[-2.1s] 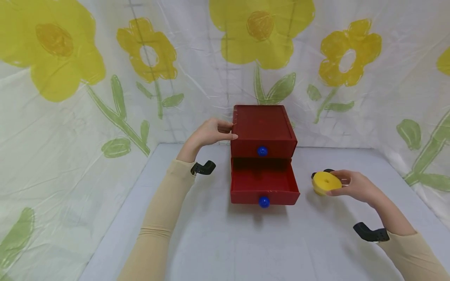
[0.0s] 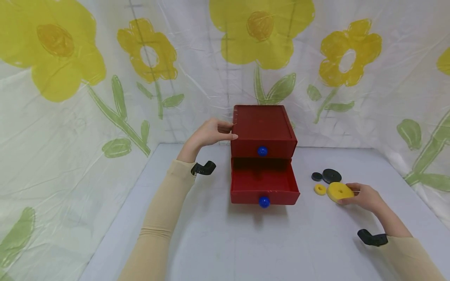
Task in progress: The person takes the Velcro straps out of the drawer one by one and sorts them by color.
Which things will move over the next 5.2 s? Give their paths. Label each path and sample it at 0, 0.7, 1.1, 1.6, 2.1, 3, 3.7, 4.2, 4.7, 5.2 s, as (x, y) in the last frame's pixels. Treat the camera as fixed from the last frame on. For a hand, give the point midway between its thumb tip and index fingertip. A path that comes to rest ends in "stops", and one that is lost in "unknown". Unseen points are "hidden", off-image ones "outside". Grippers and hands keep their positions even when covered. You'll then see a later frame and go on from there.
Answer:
red drawer with blue knob: (264, 187) (264, 187) (264, 187) (264, 187) (264, 187) (264, 187) (264, 185) (262, 182) (261, 176) (261, 171)
right hand: (340, 194) (340, 187) (330, 179) (313, 180) (290, 197) (264, 209) (261, 207) (259, 200) (258, 190) (258, 181)

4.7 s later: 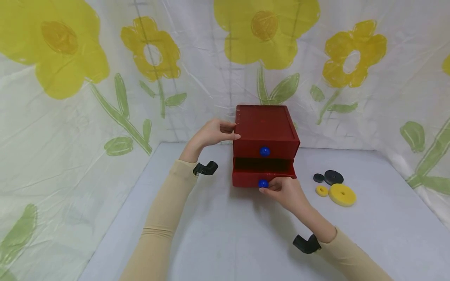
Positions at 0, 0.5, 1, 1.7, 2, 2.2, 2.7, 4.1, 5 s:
red drawer with blue knob: (264, 176) (263, 171) (263, 166) stops
red drawer with blue knob: hidden (258, 180) (258, 180) (258, 180) (258, 180) (258, 180) (260, 179) (260, 183) (261, 191)
right hand: (260, 190) (260, 182) (260, 175) (260, 173) (261, 178) (261, 182) (258, 187) (257, 194) (257, 209)

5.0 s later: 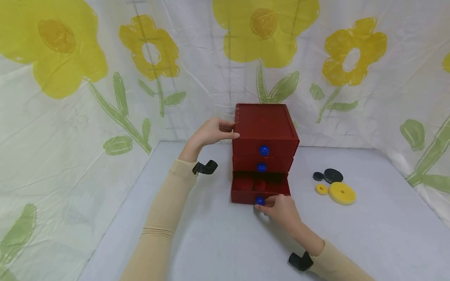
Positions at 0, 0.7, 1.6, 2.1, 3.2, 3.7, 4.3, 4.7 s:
right hand: (257, 208) (257, 215) (257, 220) (263, 216) (263, 189) (258, 190) (256, 194) (256, 195)

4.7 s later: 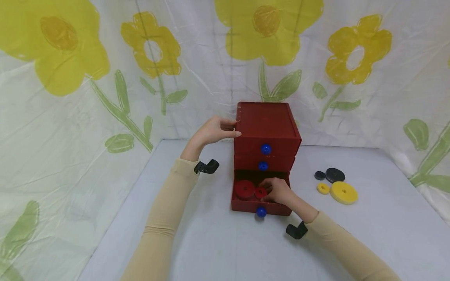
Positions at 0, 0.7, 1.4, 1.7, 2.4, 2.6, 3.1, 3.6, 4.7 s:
small red Velcro roll: (261, 192) (266, 189) (277, 187) (281, 187) (296, 188) (302, 189) (311, 195) (320, 203) (331, 210)
right hand: (258, 194) (262, 189) (273, 188) (277, 187) (292, 187) (297, 189) (307, 197) (317, 205) (328, 211)

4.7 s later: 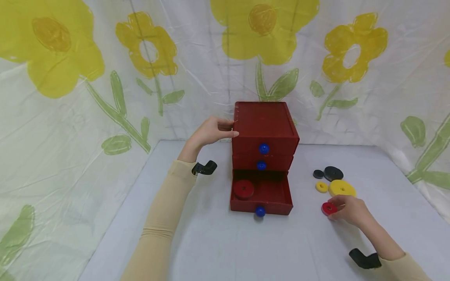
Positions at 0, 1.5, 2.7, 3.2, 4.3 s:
right hand: (326, 210) (302, 196) (253, 184) (244, 187) (241, 189)

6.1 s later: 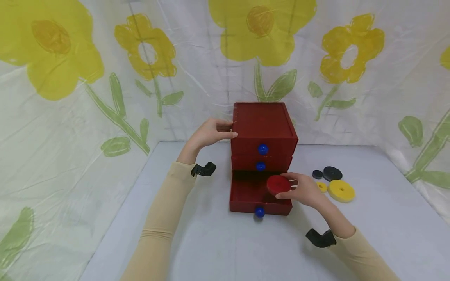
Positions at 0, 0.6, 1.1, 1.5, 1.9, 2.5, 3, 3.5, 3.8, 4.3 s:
large red Velcro roll: (278, 185) (297, 185) (312, 188) (323, 194) (334, 200) (347, 207) (351, 208) (349, 210) stops
right hand: (276, 185) (295, 185) (310, 189) (321, 195) (331, 201) (344, 207) (349, 209) (347, 211) (347, 210) (347, 205)

